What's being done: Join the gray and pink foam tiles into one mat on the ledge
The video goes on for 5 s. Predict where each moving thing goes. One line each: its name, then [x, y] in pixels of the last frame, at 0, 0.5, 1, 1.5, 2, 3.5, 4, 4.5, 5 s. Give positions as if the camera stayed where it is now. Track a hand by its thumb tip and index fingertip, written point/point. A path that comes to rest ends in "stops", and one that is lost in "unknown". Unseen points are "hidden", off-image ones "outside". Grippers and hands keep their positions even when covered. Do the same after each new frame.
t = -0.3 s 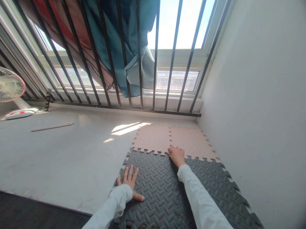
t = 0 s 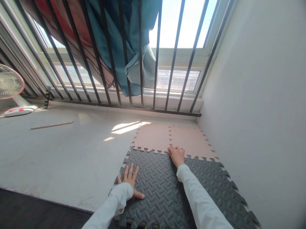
right hand: [170, 151]/[168, 150] [166, 158]/[162, 153] [155, 156]/[154, 152] [143, 155]/[143, 149] [134, 156]/[136, 149] [172, 148]/[170, 148] [174, 154]/[169, 150] [172, 145]/[169, 145] [173, 146]/[170, 147]

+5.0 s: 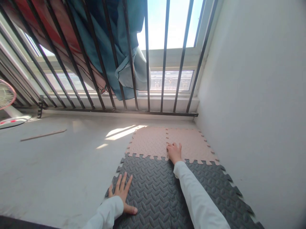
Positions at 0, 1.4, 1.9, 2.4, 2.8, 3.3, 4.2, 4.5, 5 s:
gray foam tile: [145, 191] [145, 191] [145, 191] [145, 191] [145, 191] [145, 191] [139, 183] stops
left hand: [134, 214]/[131, 177] [129, 204]/[129, 182] unknown
right hand: [169, 149]/[167, 150] [165, 138]/[166, 134] [163, 134]/[164, 131] [170, 143]/[167, 144] [170, 161]/[167, 156] outside outside outside outside

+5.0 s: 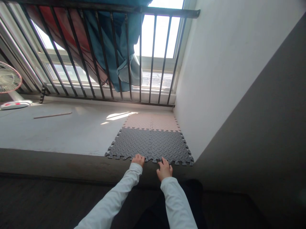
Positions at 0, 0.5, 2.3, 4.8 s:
gray foam tile: [131, 143] [131, 143] [134, 121] [106, 135]
pink foam tile: [139, 121] [139, 121] [144, 115] hidden
left hand: [141, 159]/[142, 159] [141, 159]/[142, 159] [123, 116]/[123, 115] [116, 102]/[115, 102]
right hand: [160, 170]/[157, 164] [159, 172]/[156, 166] [161, 171]/[160, 158] [160, 170]/[160, 157]

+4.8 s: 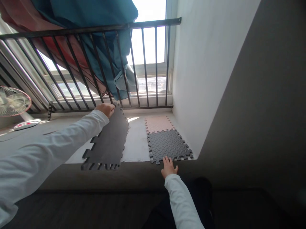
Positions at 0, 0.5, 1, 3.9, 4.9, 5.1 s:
gray foam tile: [108, 141] [115, 175] [133, 181] [143, 191] [129, 147] [129, 147]
pink foam tile: hidden [124, 140] [124, 140] [129, 145] hidden hidden
left hand: [114, 110]/[113, 110] [141, 153]/[143, 152] [148, 211]/[149, 205] [124, 157]/[126, 152] [138, 169]/[141, 159] [146, 162]/[151, 153]
right hand: [164, 171]/[163, 158] [163, 168]/[161, 159] [160, 166]/[158, 172] [169, 181]/[167, 180] [166, 161]/[167, 160] [164, 163]/[165, 162]

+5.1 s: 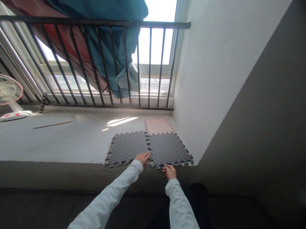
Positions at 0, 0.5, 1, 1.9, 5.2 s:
gray foam tile: [127, 148] [126, 149] [125, 148] [116, 147] [109, 148]
gray foam tile: [169, 149] [169, 149] [168, 149] [168, 149] [160, 160]
left hand: [144, 165]/[150, 156] [145, 161]/[149, 157] [145, 159]/[148, 157] [132, 155]/[135, 157] [137, 149]/[143, 143]
right hand: [164, 167]/[165, 166] [165, 168]/[165, 166] [164, 168]/[163, 166] [161, 169]/[160, 168] [169, 164]/[168, 159]

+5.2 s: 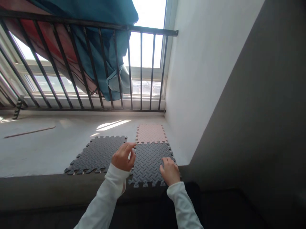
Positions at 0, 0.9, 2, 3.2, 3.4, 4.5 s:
pink foam tile: [151, 133] [150, 134] [152, 130] [124, 108] [108, 125] [101, 150]
left hand: [130, 153]/[136, 147] [140, 142]/[138, 141] [140, 132]/[140, 131] [107, 105]/[105, 102] [83, 132]/[83, 130] [110, 163]/[110, 161]
right hand: [162, 165]/[161, 160] [151, 172]/[158, 164] [150, 172]/[158, 163] [153, 172]/[158, 163] [153, 172]/[158, 163] [156, 172]/[159, 164]

